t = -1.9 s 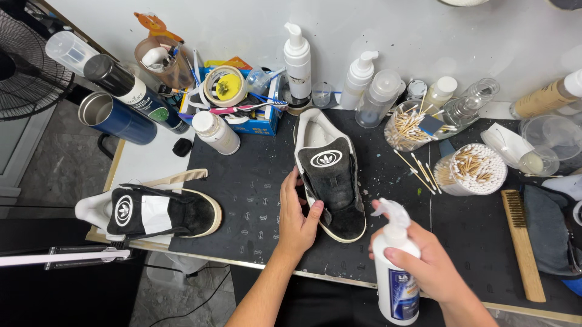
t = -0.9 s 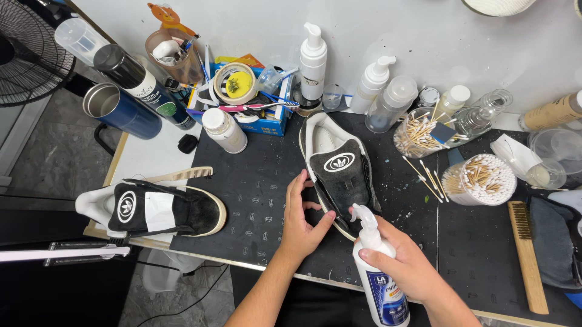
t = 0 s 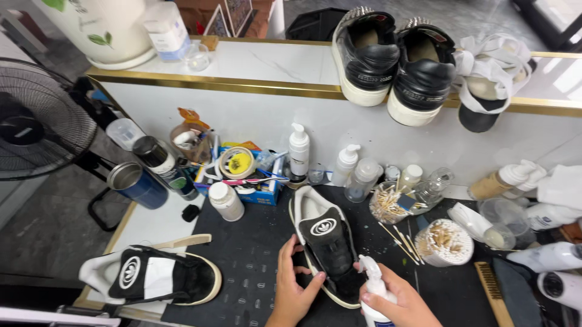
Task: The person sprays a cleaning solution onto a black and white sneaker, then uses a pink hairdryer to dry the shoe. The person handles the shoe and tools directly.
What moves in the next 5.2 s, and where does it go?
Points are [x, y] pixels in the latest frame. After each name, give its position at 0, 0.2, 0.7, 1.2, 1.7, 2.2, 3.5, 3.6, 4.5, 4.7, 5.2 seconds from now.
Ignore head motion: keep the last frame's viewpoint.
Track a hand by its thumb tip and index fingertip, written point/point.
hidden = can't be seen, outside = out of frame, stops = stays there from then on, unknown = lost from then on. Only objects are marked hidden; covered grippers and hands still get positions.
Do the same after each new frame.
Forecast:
white spray bottle with blue label: [377, 302] [378, 301] [367, 290] outside outside outside outside outside outside outside outside
left hand: [321, 273]/[292, 236] [323, 270]/[293, 233] outside/[325, 294] [303, 321]/[303, 293] [283, 256]/[275, 241] [318, 271]/[299, 239] [308, 268]/[302, 241] [308, 268]/[302, 241] [309, 267]/[302, 243] [310, 267]/[303, 242] [340, 242]/[343, 227]
right hand: [363, 297]/[356, 265] [365, 292]/[359, 264] [359, 305]/[352, 279] [363, 311]/[356, 281] [357, 308]/[350, 283] [351, 310]/[344, 288] [354, 317]/[347, 294] [355, 315]/[348, 295] [359, 314]/[352, 293] [360, 314]/[353, 291] [362, 304]/[354, 283]

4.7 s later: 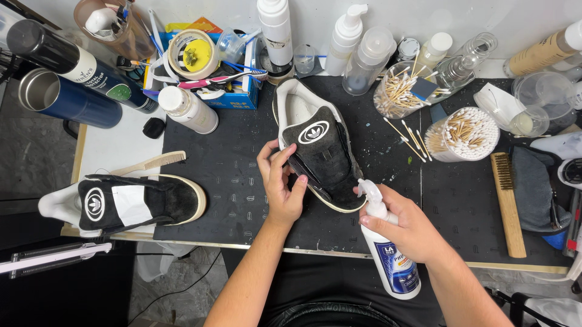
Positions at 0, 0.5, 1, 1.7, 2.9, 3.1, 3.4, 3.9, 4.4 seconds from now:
black and white sneaker: [318, 147] [328, 162] [328, 151] [328, 150] [323, 150] stops
white spray bottle with blue label: [390, 245] [389, 240] [387, 231] [393, 225] [393, 233] [390, 225] [388, 218] [384, 210] [376, 199]
left hand: [305, 174]/[295, 146] [343, 143]/[347, 124] [355, 128]/[330, 109] [356, 123]/[323, 109] [344, 106]/[331, 113] [336, 94]/[332, 112] [325, 81]/[329, 109] [271, 141]/[275, 144] [268, 152]/[276, 159]
right hand: [364, 220]/[356, 194] [368, 211]/[358, 186] [371, 200]/[360, 181] [372, 195]/[363, 173] [371, 207]/[362, 180] [372, 202]/[363, 174] [368, 198]/[359, 167] [364, 189]/[356, 159] [358, 181]/[353, 151]

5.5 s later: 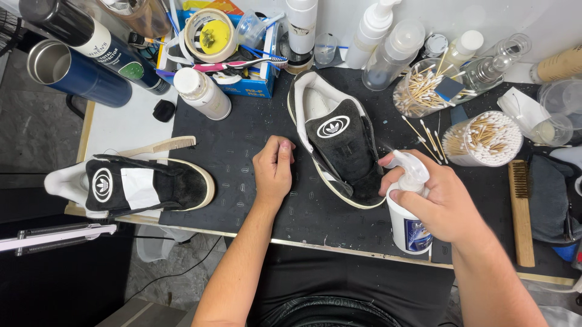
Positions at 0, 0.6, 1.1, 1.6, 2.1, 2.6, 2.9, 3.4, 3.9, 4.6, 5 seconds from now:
white spray bottle with blue label: [409, 207] [410, 212] [406, 214] [404, 210] [403, 199] [407, 200] [401, 187] [401, 184] [406, 193] [410, 221] [409, 222]
right hand: [394, 194]/[383, 166] [385, 195]/[380, 178] [376, 196]/[372, 171] [379, 188]/[372, 164] [378, 173]/[375, 152] [379, 171]/[376, 153] [376, 160]/[374, 141] [374, 158]/[373, 140] [380, 170]/[376, 152] [372, 205]/[374, 180] [369, 206]/[372, 184]

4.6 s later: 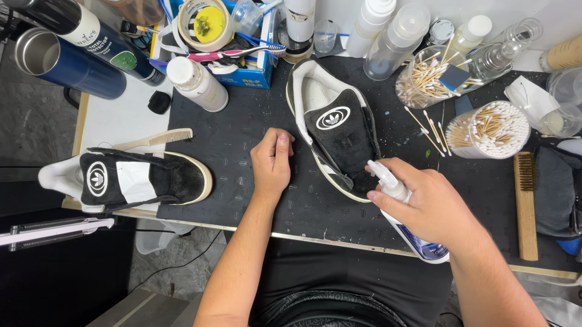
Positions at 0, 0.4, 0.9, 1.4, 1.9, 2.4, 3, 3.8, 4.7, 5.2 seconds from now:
white spray bottle with blue label: [411, 215] [410, 216] [406, 219] [414, 218] [414, 218] [391, 205] [378, 199] [368, 190] [373, 192] [379, 193]
left hand: [283, 133]/[291, 142] [283, 133]/[291, 142] [282, 132]/[290, 142] [326, 114]/[323, 104] [346, 105]/[337, 100] [285, 103]/[289, 98] [280, 129]/[285, 132] unknown
right hand: [372, 198]/[375, 173] [369, 200]/[373, 177] [364, 206]/[370, 182] [373, 207]/[374, 178] [375, 205]/[378, 178] [359, 202]/[361, 175] [350, 197]/[352, 171] [341, 192]/[342, 158] [346, 191]/[349, 165] [349, 192]/[353, 164]

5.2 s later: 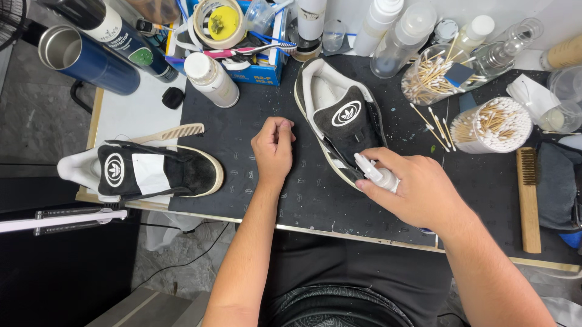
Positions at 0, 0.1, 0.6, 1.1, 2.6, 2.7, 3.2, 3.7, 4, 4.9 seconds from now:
white spray bottle with blue label: [389, 186] [391, 187] [409, 189] [395, 196] [335, 196] [334, 194] [345, 201] [354, 206] [353, 197] [366, 194]
right hand: [360, 185]/[363, 159] [362, 186]/[365, 161] [373, 179]/[377, 152] [372, 174]/[369, 154] [313, 186]/[325, 149] [312, 185]/[324, 147] [321, 188]/[332, 152] [329, 193]/[338, 160] [328, 187]/[339, 151] [344, 161]/[332, 141]

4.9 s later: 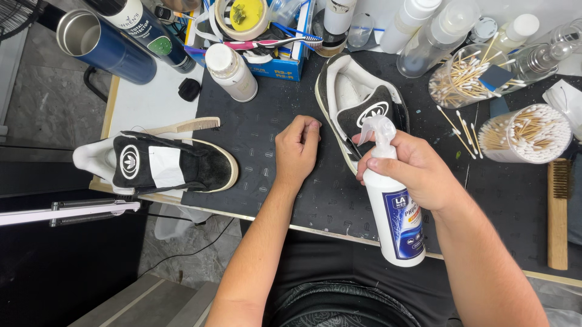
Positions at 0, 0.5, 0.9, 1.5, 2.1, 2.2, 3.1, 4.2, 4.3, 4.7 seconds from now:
white spray bottle with blue label: [393, 198] [395, 194] [401, 194] [412, 188] [425, 179] [428, 179] [438, 175] [431, 187] [428, 189] [424, 196]
right hand: [372, 163]/[358, 140] [377, 156]/[363, 135] [386, 157]/[371, 135] [399, 149]/[384, 128] [411, 134]/[396, 118] [413, 131]/[397, 117] [418, 127]/[403, 115] [412, 164]/[402, 142] [408, 167]/[399, 143] [397, 172]/[389, 149]

